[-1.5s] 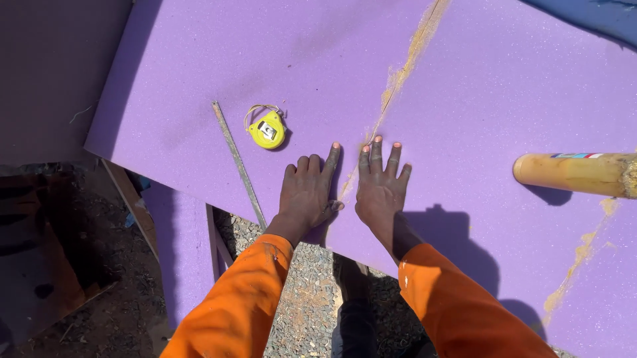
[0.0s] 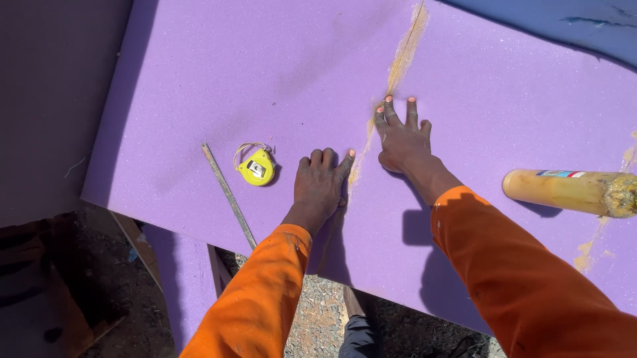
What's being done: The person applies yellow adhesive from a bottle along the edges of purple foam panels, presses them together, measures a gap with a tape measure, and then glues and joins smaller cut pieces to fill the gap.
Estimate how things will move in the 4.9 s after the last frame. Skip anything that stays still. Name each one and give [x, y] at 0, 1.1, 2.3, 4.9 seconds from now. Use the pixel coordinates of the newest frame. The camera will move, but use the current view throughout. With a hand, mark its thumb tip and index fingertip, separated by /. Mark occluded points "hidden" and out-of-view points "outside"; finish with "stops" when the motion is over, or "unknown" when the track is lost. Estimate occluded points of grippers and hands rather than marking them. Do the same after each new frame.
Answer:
yellow tape measure: [257, 168] [257, 168] [554, 341] outside
left hand: [345, 199]/[351, 155] [337, 186]/[347, 158] outside/[574, 327] outside
right hand: [395, 152]/[379, 116] [409, 109]/[412, 66] [560, 340]/[560, 321] outside

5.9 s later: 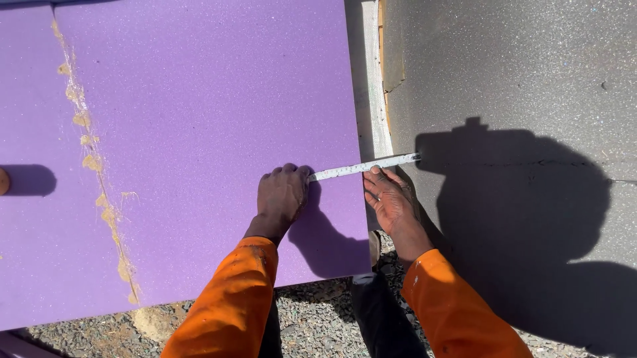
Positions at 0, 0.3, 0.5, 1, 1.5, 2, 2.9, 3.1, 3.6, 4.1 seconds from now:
yellow tape measure: [305, 180] [306, 177] [308, 175] [307, 182] [268, 261] [200, 287] [90, 356] outside outside outside
left hand: [306, 177]/[307, 175] [306, 177]/[309, 176] [307, 176]/[309, 175] [303, 181]/[309, 176] [265, 233]/[278, 234] [169, 268]/[186, 266] outside/[10, 342] outside outside outside
right hand: [371, 168]/[377, 171] [367, 167]/[376, 168] [369, 166]/[377, 168] [378, 177]/[375, 176] [342, 214]/[343, 203] [184, 270]/[198, 249] [74, 347]/[78, 349] outside outside outside

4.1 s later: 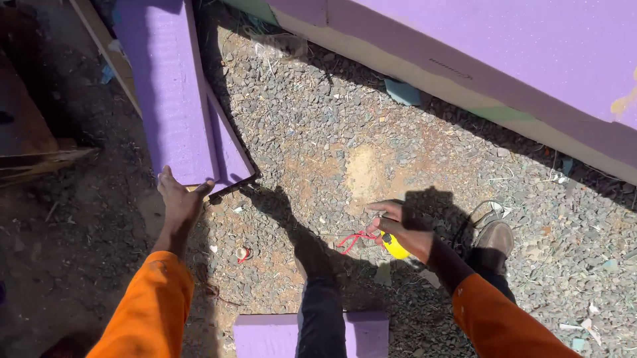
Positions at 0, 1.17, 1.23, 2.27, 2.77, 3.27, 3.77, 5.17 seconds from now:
yellow tape measure: [395, 244] [375, 341] [381, 342] outside outside outside outside outside
thick ridged purple foam strip: [171, 89] [227, 107] [236, 107] outside outside outside outside outside
purple foam strip: [228, 144] [297, 132] [304, 123] [484, 91] outside outside outside outside
ridged purple foam strip: [289, 336] [282, 331] [283, 331] outside outside outside outside outside
left hand: [214, 182]/[170, 169] [250, 134]/[246, 134] [256, 127]/[253, 128] unknown
right hand: [376, 220]/[376, 212] [360, 323]/[373, 316] [359, 323]/[371, 315] outside outside outside outside outside

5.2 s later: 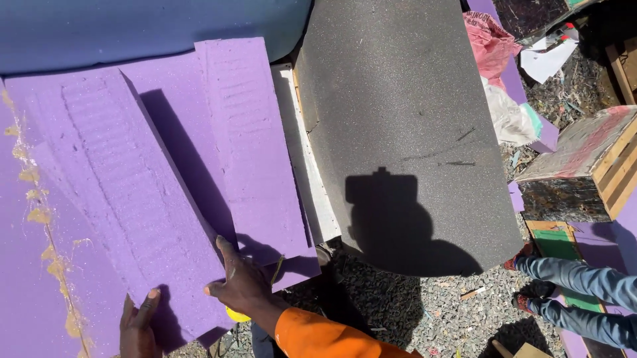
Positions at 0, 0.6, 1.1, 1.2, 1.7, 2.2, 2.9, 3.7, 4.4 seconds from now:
yellow tape measure: [238, 313] [249, 314] [268, 318] [261, 321] [259, 326] [263, 324] [272, 314] [260, 317] [259, 238]
thick ridged purple foam strip: [134, 204] [146, 210] [159, 240] [156, 238] [165, 238] [161, 238] [160, 235] [169, 215] outside
purple foam strip: [55, 174] [49, 186] [18, 203] [16, 199] [31, 195] [38, 196] [40, 194] [192, 216] [164, 184]
left hand: [159, 298]/[152, 294] [179, 297]/[140, 292] [188, 319]/[156, 314] [179, 323]/[156, 317] [186, 323]/[152, 313] [189, 319]/[163, 312] [195, 317]/[169, 313] [219, 304]/[164, 293] outside
right hand: [204, 289]/[217, 237] [224, 287]/[230, 244] [241, 294]/[241, 252] [235, 298]/[236, 254] [236, 301]/[239, 260] [236, 302]/[234, 258] [239, 296]/[249, 257] [206, 291]/[247, 243] [240, 216]/[238, 207]

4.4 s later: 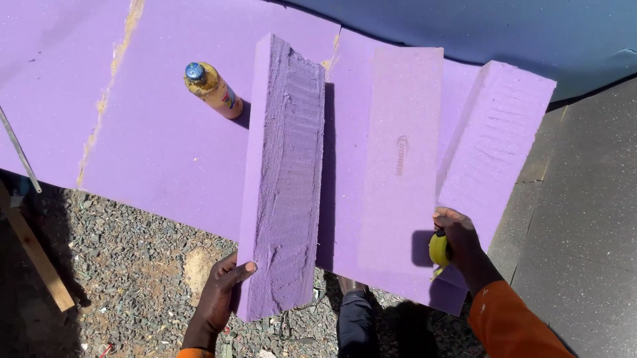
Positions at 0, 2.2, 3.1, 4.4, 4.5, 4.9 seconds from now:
yellow tape measure: [440, 249] [249, 173] stops
yellow glue bottle: [214, 91] [195, 83] hidden [163, 89] [173, 75] [226, 106]
thick ridged purple foam strip: [284, 179] hidden [296, 155] [249, 175] [245, 176] [235, 188]
purple foam strip: [403, 159] [349, 221] stops
right hand: [435, 220]/[433, 210] [201, 88]/[210, 78] [267, 105]/outside [177, 149]/[190, 89] [181, 138]/[201, 65] [218, 152]/[247, 102]

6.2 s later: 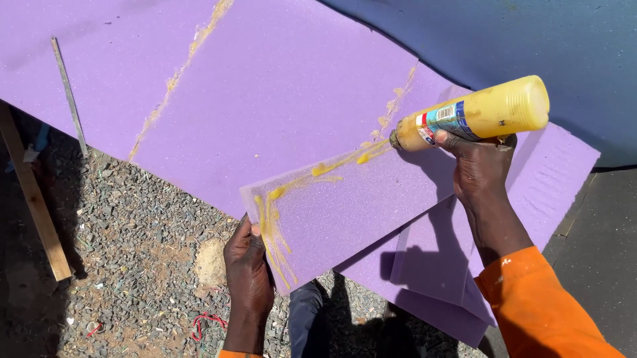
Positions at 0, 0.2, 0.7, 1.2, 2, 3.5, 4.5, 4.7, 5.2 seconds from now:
yellow glue bottle: [470, 116] [496, 102] [515, 103] [532, 116] [529, 180] [487, 227] [521, 204] [507, 161] [508, 147]
thick ridged purple foam strip: [353, 204] [357, 199] [350, 203] [358, 199] [361, 197] [386, 187] [393, 188] [390, 197] [375, 200]
left hand: [261, 226]/[269, 204] [262, 231]/[266, 206] [262, 236]/[264, 213] [264, 236]/[263, 213] [262, 229]/[260, 207] [286, 223]/[289, 204] [297, 221]/[310, 210] [300, 225]/[310, 207] [286, 232]/[299, 225]
right hand: [438, 135]/[478, 110] [455, 118]/[488, 97] [482, 119]/[519, 101] [496, 134]/[532, 116] [506, 185]/[532, 175] [467, 249]/[488, 217] [487, 224]/[484, 209] [471, 185]/[502, 156] [480, 162]/[510, 141]

